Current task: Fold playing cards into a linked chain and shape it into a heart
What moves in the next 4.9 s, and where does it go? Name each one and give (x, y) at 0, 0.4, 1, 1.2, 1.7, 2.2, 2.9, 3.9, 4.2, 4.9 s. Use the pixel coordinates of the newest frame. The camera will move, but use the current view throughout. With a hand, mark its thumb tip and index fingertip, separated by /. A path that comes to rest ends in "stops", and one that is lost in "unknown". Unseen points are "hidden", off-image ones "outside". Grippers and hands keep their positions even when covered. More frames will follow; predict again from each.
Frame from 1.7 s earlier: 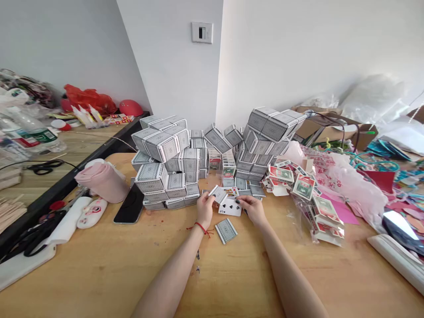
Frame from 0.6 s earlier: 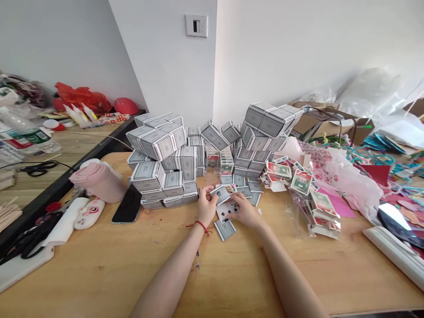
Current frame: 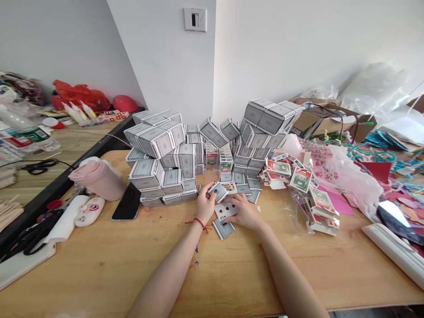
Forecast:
chain of folded gray-backed cards: (219, 191) (219, 191) (218, 189) (217, 188) (220, 190) (222, 191) (222, 192) (218, 201) (219, 203) (223, 197)
three of spades card: (226, 210) (226, 210) (225, 202) (228, 199) (236, 200) (239, 198) (240, 198) (233, 211) (234, 214) (228, 197)
left hand: (215, 193)/(214, 183) (215, 194)/(216, 184) (215, 192)/(214, 184) (214, 190)/(212, 183) (219, 192)/(217, 185) (219, 194)/(217, 188) (219, 194)/(217, 188) (220, 194)/(220, 192) (222, 196)/(222, 196) (216, 192)/(216, 190)
right hand: (224, 224)/(222, 203) (223, 219)/(222, 205) (230, 205)/(222, 202) (237, 200)/(231, 198) (240, 196)/(236, 194) (244, 195)/(240, 192) (247, 194)/(243, 191) (232, 202)/(228, 206) (232, 203)/(228, 209) (246, 192)/(248, 186)

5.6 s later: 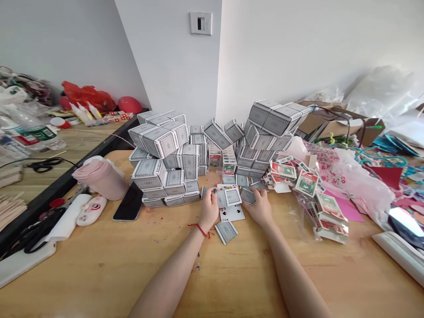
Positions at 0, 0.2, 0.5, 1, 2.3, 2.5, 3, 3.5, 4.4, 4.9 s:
chain of folded gray-backed cards: (227, 198) (227, 197) (226, 197) (227, 196) (230, 201) (230, 202) (229, 202) (231, 201) (221, 189) (224, 191)
folded gray-backed card: (248, 196) (248, 198) (249, 196) (249, 194) (237, 201) (237, 202) (235, 203) (236, 201) (227, 185) (232, 191)
left hand: (215, 192)/(219, 192) (216, 192)/(219, 191) (219, 193)/(217, 190) (220, 194)/(219, 190) (218, 192)/(220, 193) (218, 193)/(221, 193) (217, 194)/(220, 193) (219, 195)/(223, 192) (217, 197)/(210, 184) (219, 191)/(217, 190)
right hand: (244, 200)/(250, 188) (242, 202)/(248, 192) (249, 193)/(250, 194) (249, 193)/(248, 192) (236, 202)/(239, 191) (233, 203)/(236, 194) (232, 204)/(235, 195) (233, 202)/(237, 192) (227, 217)/(226, 202) (229, 218)/(234, 206)

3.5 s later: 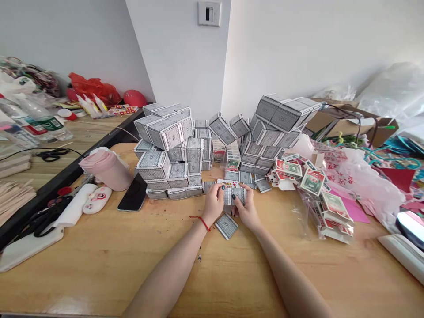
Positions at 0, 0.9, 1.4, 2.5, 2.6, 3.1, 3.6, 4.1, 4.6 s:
chain of folded gray-backed cards: (233, 196) (224, 184) (227, 186) (225, 186) (225, 186) (226, 187) stops
two of spades card: hidden (229, 204) (231, 204) (255, 193) (255, 192) (256, 191) (255, 193) stops
folded gray-backed card: (238, 196) (230, 180) (235, 186) hidden hidden hidden hidden hidden hidden
left hand: (222, 189)/(225, 187) (219, 192)/(213, 179) (222, 186)/(220, 185) (222, 190)/(220, 182) (222, 190)/(220, 184) (223, 191)/(221, 186) stops
right hand: (235, 197)/(240, 188) (229, 212)/(229, 197) (231, 213)/(236, 202) (254, 195)/(248, 188) (255, 196)/(248, 188) (260, 197)/(252, 188) (257, 200)/(248, 190) (255, 200)/(247, 197) (253, 201)/(246, 200)

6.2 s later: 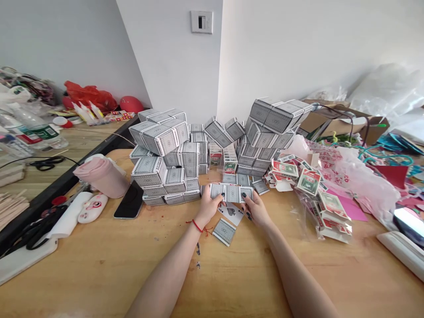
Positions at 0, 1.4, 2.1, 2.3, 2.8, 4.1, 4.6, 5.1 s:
chain of folded gray-backed cards: (231, 193) (230, 192) (230, 195) (230, 195) (230, 195) (222, 189) stops
folded gray-backed card: (224, 232) (224, 232) (224, 232) (224, 232) (224, 232) (233, 202) (240, 200) (240, 200)
left hand: (222, 197)/(220, 185) (225, 196)/(217, 185) (230, 201)/(224, 189) (228, 201)/(223, 189) (230, 201)/(224, 189) (222, 192)/(219, 189) stops
right hand: (244, 195)/(244, 194) (243, 194)/(243, 194) (242, 196)/(241, 191) (243, 197)/(241, 194) (243, 196)/(241, 197) (235, 204)/(238, 200) (243, 201)/(244, 192) (243, 199)/(243, 194)

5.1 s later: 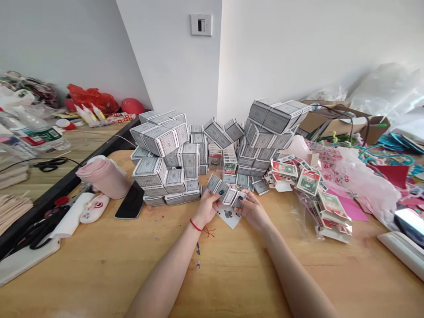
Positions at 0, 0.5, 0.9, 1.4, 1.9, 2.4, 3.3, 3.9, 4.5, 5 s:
ace of spades card: (229, 216) (229, 216) (229, 216) (229, 216) (229, 216) (229, 216) (229, 216) (230, 215) (233, 218) (247, 197)
left hand: (223, 193)/(219, 188) (224, 194)/(220, 188) (226, 195)/(221, 189) (230, 197)/(223, 188) (230, 197)/(224, 192) (234, 201)/(232, 191) (226, 194)/(219, 183) (228, 196)/(225, 187) (227, 194)/(227, 187) (224, 192)/(225, 188)
right hand: (242, 199)/(243, 194) (242, 198)/(242, 194) (241, 199)/(241, 196) (235, 202)/(241, 196) (235, 202)/(242, 197) (234, 203)/(242, 198) (226, 215)/(233, 200) (231, 221)/(234, 211) (235, 214)/(237, 214) (254, 192)/(253, 197)

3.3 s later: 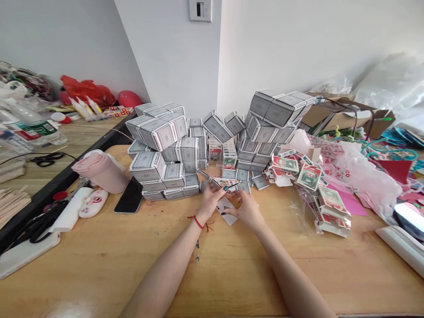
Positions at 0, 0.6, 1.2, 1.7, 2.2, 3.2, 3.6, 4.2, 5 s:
ace of spades card: (227, 210) (229, 210) (232, 213) (246, 192) (249, 184) (252, 186) (252, 186) (249, 191) (248, 191)
left hand: (225, 189)/(218, 178) (227, 191)/(224, 182) (226, 190)/(226, 182) (223, 188)/(224, 183) (220, 186)/(223, 183) (220, 186)/(222, 183) (221, 186)/(223, 183) (224, 189)/(225, 183) (225, 187)/(227, 185)
right hand: (225, 210)/(232, 196) (230, 216)/(233, 206) (234, 209)/(236, 209) (253, 188)/(253, 192) (255, 191)/(259, 183) (258, 189)/(255, 187) (258, 190)/(255, 188) (260, 194)/(249, 191) (258, 194)/(247, 191)

